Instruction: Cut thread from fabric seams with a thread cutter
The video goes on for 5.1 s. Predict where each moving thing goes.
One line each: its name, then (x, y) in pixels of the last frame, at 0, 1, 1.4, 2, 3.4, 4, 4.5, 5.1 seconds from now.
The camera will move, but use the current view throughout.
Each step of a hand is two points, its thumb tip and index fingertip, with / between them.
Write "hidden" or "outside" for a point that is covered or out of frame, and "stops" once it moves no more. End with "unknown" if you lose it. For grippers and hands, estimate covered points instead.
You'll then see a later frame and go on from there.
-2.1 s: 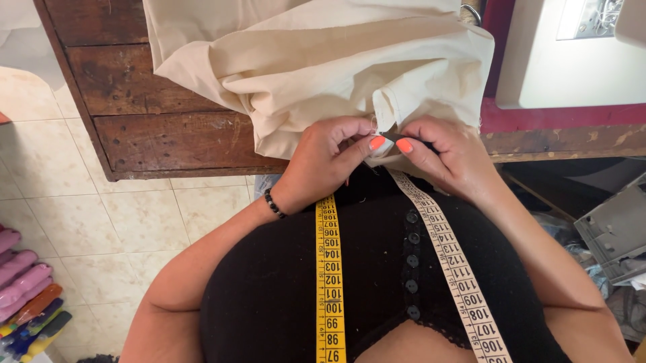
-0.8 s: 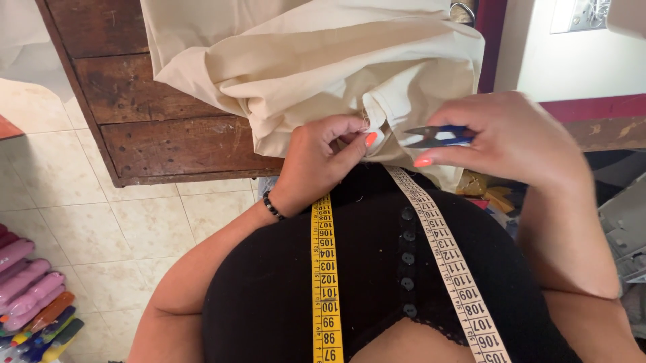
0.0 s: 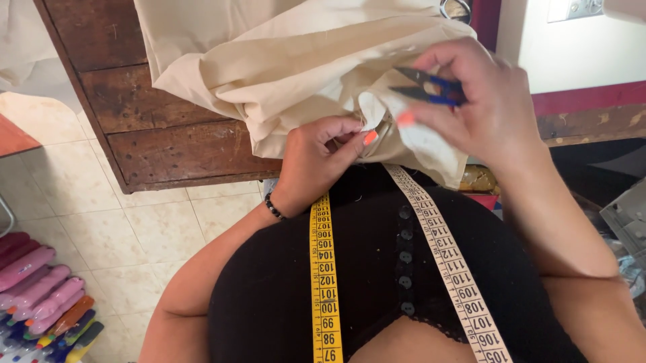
blue-handled thread snips: (432, 88) (403, 143) (403, 141) (392, 142) (402, 79) (431, 69) (399, 140) (390, 137)
left hand: (369, 138)/(366, 145) (369, 142)/(370, 133) (369, 142)/(370, 133) (373, 149)/(373, 131) (360, 131)/(351, 143) (365, 131)/(361, 140) (365, 136)/(369, 131) (365, 138)/(368, 131)
right hand: (400, 116)/(424, 65) (395, 145)/(391, 139) (395, 142)/(391, 138) (380, 145)/(385, 143) (386, 80)/(394, 73) (399, 118)/(416, 47) (404, 140)/(396, 140) (386, 133)/(388, 146)

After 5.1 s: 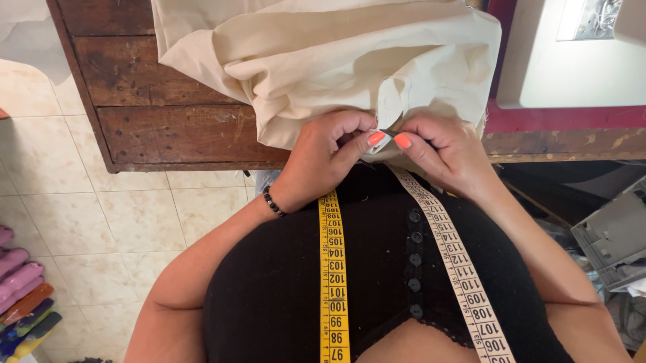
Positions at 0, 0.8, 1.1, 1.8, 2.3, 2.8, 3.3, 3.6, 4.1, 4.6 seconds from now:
cream fabric garment: (333, 63) (333, 64) (332, 64) (333, 64) (331, 67) (337, 66) (346, 65) (336, 64) stops
blue-handled thread snips: (400, 136) (407, 140) (405, 138) (403, 142) (405, 133) (417, 104) (421, 111) (452, 106) (414, 141) (409, 141)
left hand: (376, 134)/(379, 128) (375, 135)/(379, 131) (374, 134)/(379, 132) (372, 138)/(377, 134) (379, 137)/(376, 142) (374, 138)/(372, 143) (377, 138)/(381, 141) (372, 133)/(374, 137) (375, 134)/(382, 128) (374, 135)/(383, 130)
right hand: (397, 132)/(395, 145) (401, 142)/(400, 143) (400, 138)/(398, 141) (387, 140)/(391, 143) (388, 142)/(369, 98) (416, 96)/(407, 98) (412, 105)/(399, 96) (430, 144)/(440, 84) (411, 141)/(400, 138) (410, 140)/(401, 139)

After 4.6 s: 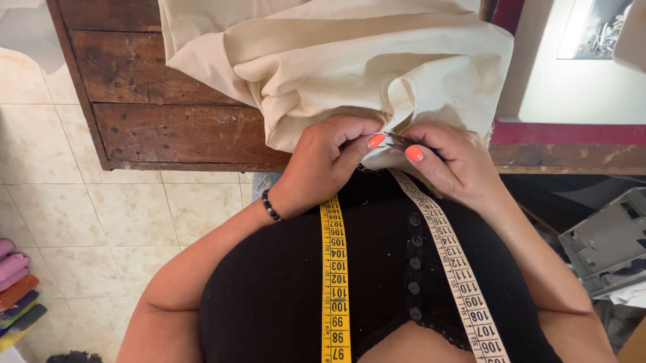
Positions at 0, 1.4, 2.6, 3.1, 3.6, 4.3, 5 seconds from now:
cream fabric garment: (341, 65) (351, 64) (354, 69) (352, 68) stops
blue-handled thread snips: (410, 144) (415, 122) (422, 152) (417, 152) (410, 148) (414, 152) (406, 148)
left hand: (376, 138)/(385, 132) (384, 138)/(383, 130) (384, 143)/(391, 141) (382, 145)/(389, 142) (381, 147)/(387, 142) (378, 150)/(382, 142) (379, 149)/(381, 146)
right hand: (411, 143)/(401, 142) (410, 114)/(405, 101) (421, 154)/(409, 146) (416, 154)/(405, 149) (403, 147)/(399, 152) (401, 154)/(406, 154) (403, 149)/(400, 153)

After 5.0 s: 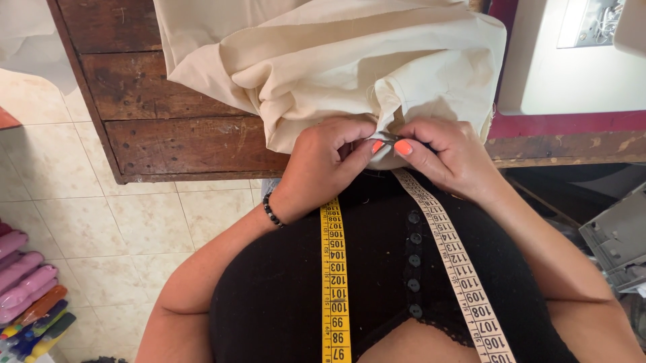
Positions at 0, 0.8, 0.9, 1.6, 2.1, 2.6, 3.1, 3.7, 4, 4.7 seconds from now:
blue-handled thread snips: (402, 140) (404, 146) (402, 146) (403, 147) (403, 146) (404, 147) (400, 147) (398, 121) (386, 111) (420, 105)
left hand: (373, 142)/(376, 139) (370, 144)/(371, 147) (370, 147)/(371, 149) (367, 146)/(366, 153) (369, 148)/(365, 155) (369, 147)/(366, 152) (366, 151)/(368, 145) (372, 138)/(370, 136) (367, 129)/(362, 116) (367, 144)/(372, 137)
right hand: (398, 141)/(396, 145) (391, 147)/(392, 149) (390, 147)/(393, 147) (389, 148)/(391, 148) (390, 148)/(393, 146) (390, 148)/(392, 148) (381, 151)/(387, 144) (397, 128)/(366, 113) (376, 114)/(374, 98) (414, 105)/(411, 94)

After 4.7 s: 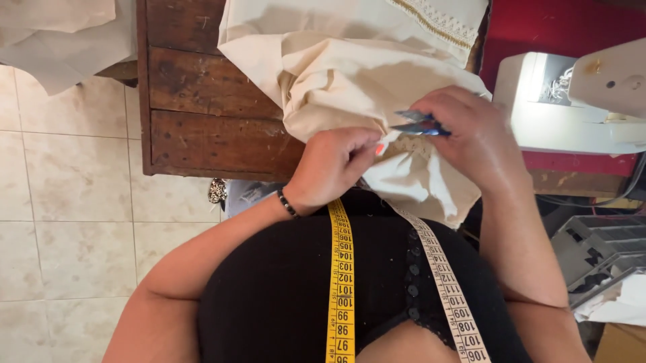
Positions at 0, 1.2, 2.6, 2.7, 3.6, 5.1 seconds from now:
cream fabric garment: (358, 89) (354, 96) (350, 97) stops
blue-handled thread snips: (422, 123) (394, 164) (391, 155) (391, 160) (389, 160) (383, 159)
left hand: (376, 153)/(379, 148) (375, 159)/(373, 158) (372, 163)/(369, 161) (372, 157)/(370, 155) stops
right hand: (415, 123)/(416, 113) (401, 163)/(392, 166) (400, 157)/(389, 158) (397, 157)/(389, 162) (392, 158)/(385, 161) (388, 158)/(383, 164)

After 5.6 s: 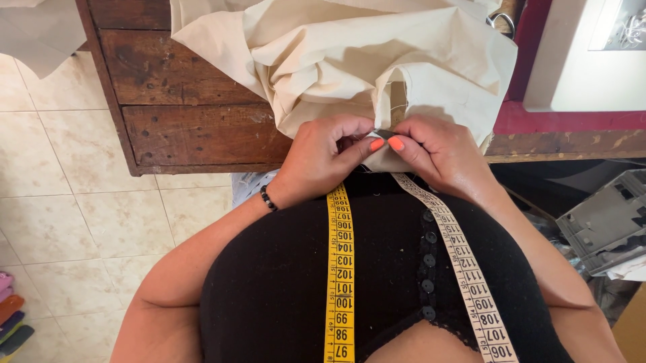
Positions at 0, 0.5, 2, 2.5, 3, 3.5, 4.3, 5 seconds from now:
cream fabric garment: (348, 65) (348, 65) (353, 63) (360, 56) (364, 58) (354, 69) (359, 65) (358, 65)
blue-handled thread snips: (390, 135) (394, 134) (409, 126) (427, 76) (466, 74) (438, 41) (410, 151) (399, 147)
left hand: (375, 142)/(374, 138) (377, 142)/(372, 140) (389, 143)/(372, 144) (374, 130)/(372, 133) (381, 132)/(383, 135) (388, 145)/(361, 161) (385, 148)/(390, 140) (388, 151)/(390, 143)
right hand: (393, 138)/(392, 140) (398, 136)/(397, 138) (407, 142)/(380, 73) (439, 81)/(431, 60) (452, 49)/(471, 49) (417, 77)/(437, 18) (416, 153)/(410, 153) (406, 146)/(404, 153)

